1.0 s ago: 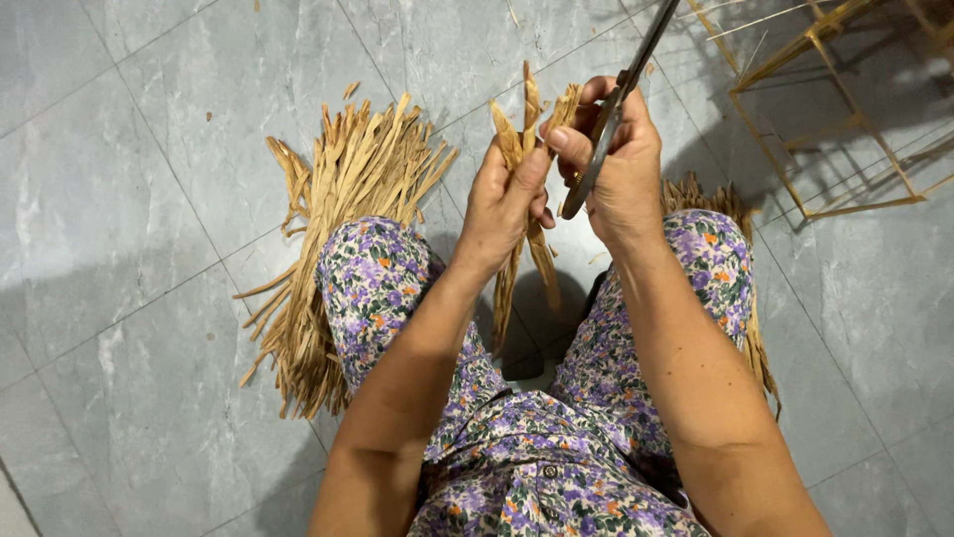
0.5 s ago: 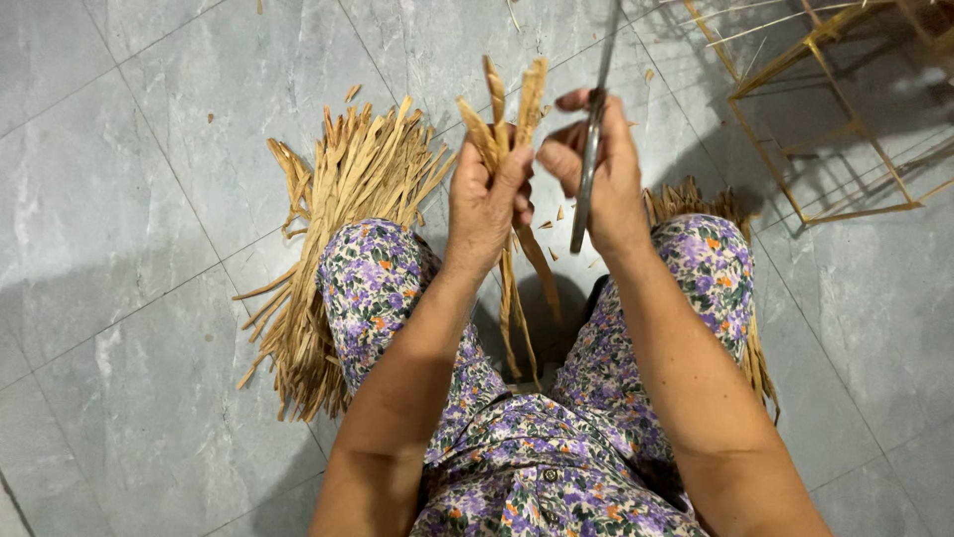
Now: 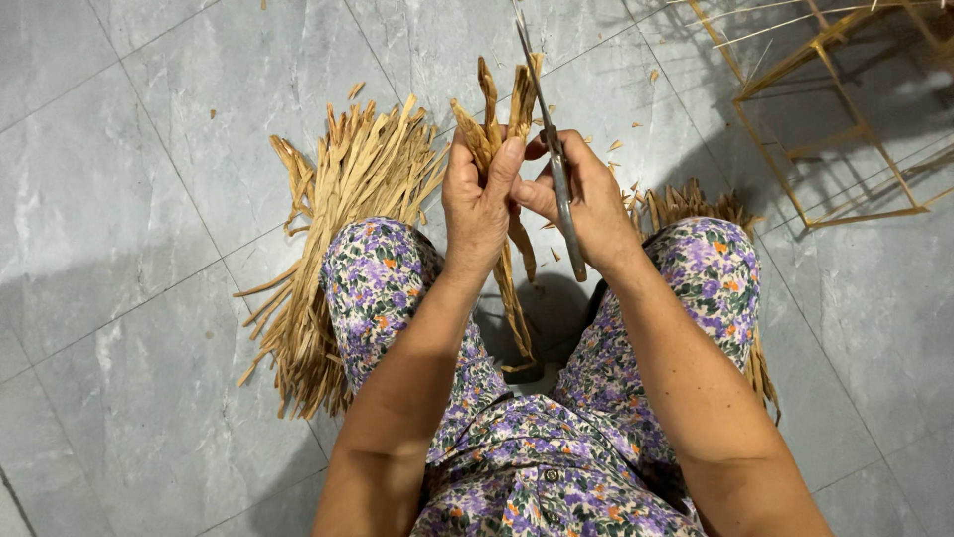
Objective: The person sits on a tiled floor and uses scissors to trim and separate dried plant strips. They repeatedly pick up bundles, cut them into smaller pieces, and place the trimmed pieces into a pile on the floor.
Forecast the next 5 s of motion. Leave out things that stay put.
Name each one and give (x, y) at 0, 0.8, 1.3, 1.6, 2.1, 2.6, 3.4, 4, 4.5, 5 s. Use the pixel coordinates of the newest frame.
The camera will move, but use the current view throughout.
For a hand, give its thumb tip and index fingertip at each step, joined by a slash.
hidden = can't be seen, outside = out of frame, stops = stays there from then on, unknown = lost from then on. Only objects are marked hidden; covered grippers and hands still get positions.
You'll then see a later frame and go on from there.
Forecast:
large metal scissors: (553, 142) (615, 126) (627, 103) (631, 95) (563, 136) (543, 149) (556, 128) (522, 132) (686, 85) hidden
small bunch of dried plant strips: (504, 201) (501, 199) (520, 188) (520, 195) (498, 192) (499, 194) (498, 194) (503, 173) (606, 102) (797, 192)
left hand: (511, 147)/(506, 132) (515, 144)/(504, 134) (554, 164)/(534, 148) (532, 152)/(538, 148) (502, 141)/(504, 147) (502, 141)/(504, 147) (500, 140)/(502, 143) (501, 127)/(494, 82) (574, 166)/(566, 116) (534, 187)/(548, 155)
right hand: (513, 190)/(529, 157) (541, 158)/(567, 132) (554, 136)/(593, 104) (561, 134)/(593, 100) (518, 185)/(541, 147) (506, 195)/(525, 165) (519, 170)/(531, 161) (504, 162)/(512, 139) (614, 90)/(632, 74) outside

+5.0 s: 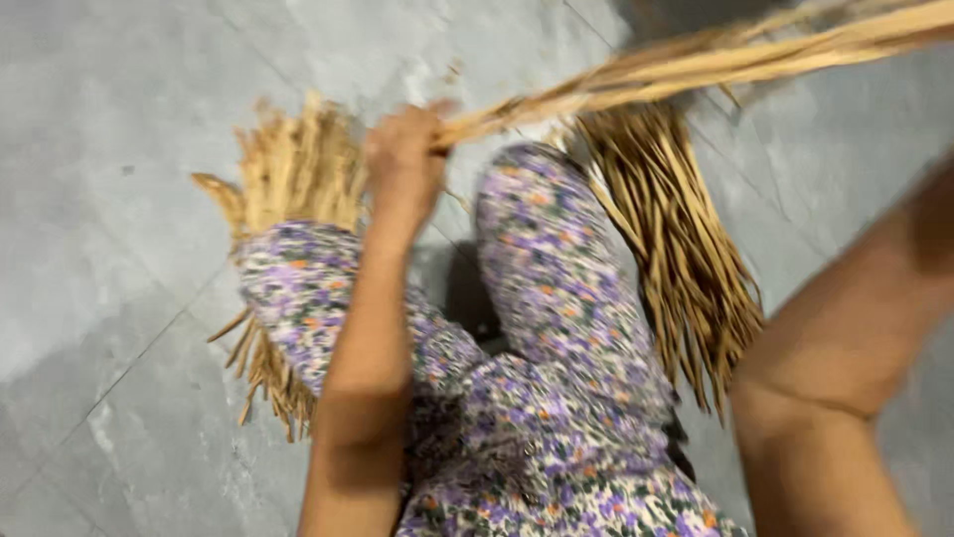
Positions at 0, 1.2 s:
left hand: (444, 144)/(445, 107) (182, 130)/(174, 125)
right hand: (934, 32)/(933, 30) (694, 156)/(707, 133)

